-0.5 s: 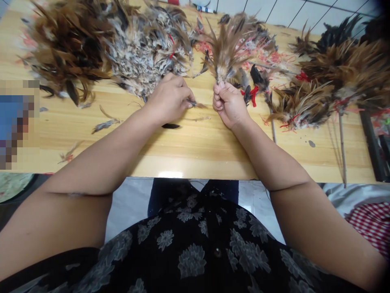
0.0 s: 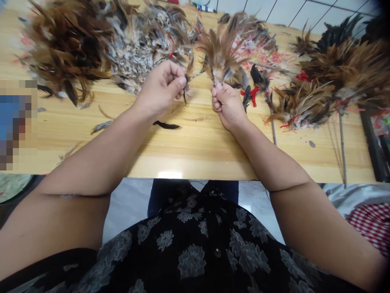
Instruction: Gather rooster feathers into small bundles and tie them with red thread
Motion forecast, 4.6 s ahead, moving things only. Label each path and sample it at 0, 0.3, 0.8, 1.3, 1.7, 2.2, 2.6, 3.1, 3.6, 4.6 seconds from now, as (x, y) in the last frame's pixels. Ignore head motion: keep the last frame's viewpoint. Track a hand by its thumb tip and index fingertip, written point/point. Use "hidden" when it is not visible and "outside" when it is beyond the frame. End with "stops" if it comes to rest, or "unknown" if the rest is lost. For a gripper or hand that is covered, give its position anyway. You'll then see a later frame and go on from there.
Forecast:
bundle of brown rooster feathers: (220, 59) (211, 64) (200, 71) (202, 70) (199, 73) (209, 66) (206, 69) (205, 69) (210, 65) (197, 75)
small grey-brown feather: (185, 90) (196, 94) (195, 107) stops
left hand: (200, 80)/(180, 78) (204, 80)/(182, 77) (207, 87)/(186, 85) (196, 93)/(185, 85) (191, 98)/(189, 84) (190, 94)/(188, 82) (194, 102)/(196, 82) (202, 105)/(194, 95) (188, 95)/(186, 86) (199, 105)/(192, 98)
right hand: (199, 72)/(214, 95) (193, 79)/(208, 99) (190, 87)/(201, 101) (192, 87)/(200, 99) (187, 89)/(200, 103) (197, 79)/(203, 97) (194, 81)/(204, 99) (193, 81)/(204, 98) (197, 75)/(205, 97) (182, 94)/(200, 106)

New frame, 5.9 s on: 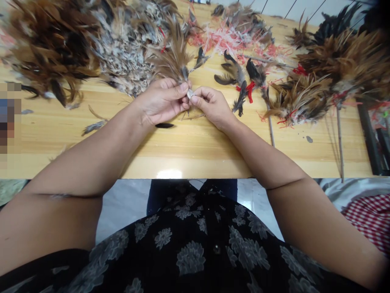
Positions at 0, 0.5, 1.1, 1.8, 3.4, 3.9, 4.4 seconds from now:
bundle of brown rooster feathers: (174, 63) (171, 60) (184, 77) (216, 52) (317, 39) hidden hidden
left hand: (194, 83)/(185, 88) (196, 83)/(180, 89) (204, 92)/(186, 96) (192, 102)/(191, 102) (232, 83)/(236, 85) (235, 79)/(236, 76) (239, 73)/(239, 74)
right hand: (177, 93)/(190, 103) (182, 88)/(189, 96) (175, 102)/(191, 108) (197, 64)/(212, 89) (291, 49)/(283, 77) unknown

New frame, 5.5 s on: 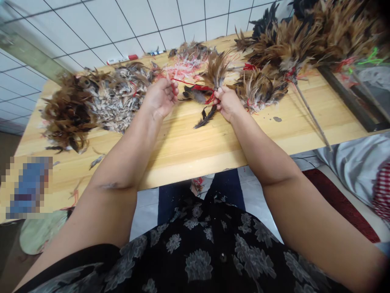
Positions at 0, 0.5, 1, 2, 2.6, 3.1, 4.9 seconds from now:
bundle of brown rooster feathers: (216, 73) (213, 78) (209, 76) (171, 93) (179, 81) (165, 98) (167, 94)
single length of red thread: (188, 83) (154, 92) (168, 110) (173, 112) (160, 106) (175, 119) (175, 112)
bunch of red threads: (207, 91) (216, 101) (213, 103) (200, 100) stops
left hand: (177, 79)/(170, 88) (152, 86)/(148, 95) (167, 109)/(160, 112) (166, 111)/(163, 115) (154, 106)/(149, 110) unknown
right hand: (212, 90)/(216, 92) (214, 89)/(217, 98) (204, 92)/(210, 102) (175, 105)/(180, 112) (185, 96)/(188, 103) (166, 111)/(177, 116) (171, 104)/(177, 114)

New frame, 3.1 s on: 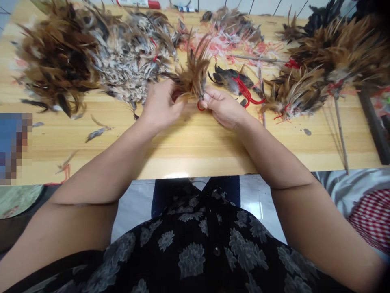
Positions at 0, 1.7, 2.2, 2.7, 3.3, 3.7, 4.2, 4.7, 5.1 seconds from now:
bundle of brown rooster feathers: (196, 76) (198, 71) (192, 76) (184, 81) (198, 67) (196, 68) (198, 68) (200, 69) (196, 68)
single length of red thread: (199, 105) (201, 96) (198, 99) (195, 101) (201, 98) (196, 100) (197, 97) (198, 101) (198, 102)
right hand: (191, 91)/(203, 101) (197, 85)/(202, 99) (202, 101)/(201, 104) (185, 96)/(198, 108) (190, 102)/(202, 100) (186, 101)/(200, 100) (187, 97)/(199, 101) (188, 98)/(200, 103) (187, 97)/(197, 102)

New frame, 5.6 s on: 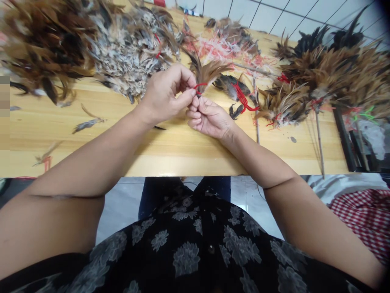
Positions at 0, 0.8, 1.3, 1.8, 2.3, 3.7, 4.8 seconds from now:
bundle of brown rooster feathers: (205, 73) (203, 69) (200, 60) (204, 58) (196, 63) (196, 64) hidden
single length of red thread: (199, 88) (196, 92) (203, 91) (207, 83) (206, 88) (205, 89) (200, 88)
left hand: (200, 91)/(190, 88) (198, 88)/(195, 82) (198, 86)/(193, 83) (196, 89)/(193, 92) (194, 92)/(192, 99) (201, 100)/(194, 100) (201, 88)/(190, 89)
right hand: (185, 96)/(194, 101) (190, 98)/(203, 100) (195, 93)/(207, 97) (196, 86)/(210, 95) (188, 85)/(204, 99) (197, 79)/(203, 98) (184, 92)/(190, 106)

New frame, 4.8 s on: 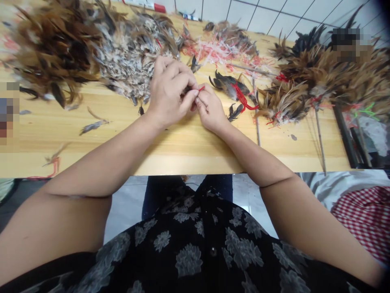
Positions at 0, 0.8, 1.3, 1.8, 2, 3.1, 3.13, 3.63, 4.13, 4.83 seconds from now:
bundle of brown rooster feathers: hidden (199, 65) (200, 64) (195, 65) (192, 66) (190, 72) (191, 72) (193, 71) (196, 71) (203, 69)
single length of red thread: (200, 89) (206, 87) (210, 84) (209, 83) (207, 83) (195, 88) (196, 88) (199, 90) stops
left hand: (201, 89)/(191, 90) (201, 99)/(186, 91) (203, 99)/(190, 93) (207, 97)/(189, 98) (208, 101)/(193, 100) (199, 87)/(189, 86) (199, 89)/(189, 86) (199, 85)/(189, 86) (198, 97)/(200, 88) (196, 94)/(198, 85)
right hand: (185, 94)/(191, 107) (195, 80)/(201, 91) (200, 77)/(209, 90) (195, 78)/(202, 100) (192, 84)/(202, 101) (185, 94)/(191, 103) (184, 93)/(192, 103) (189, 94)/(190, 104) (199, 90)/(201, 97) (199, 93)/(204, 99)

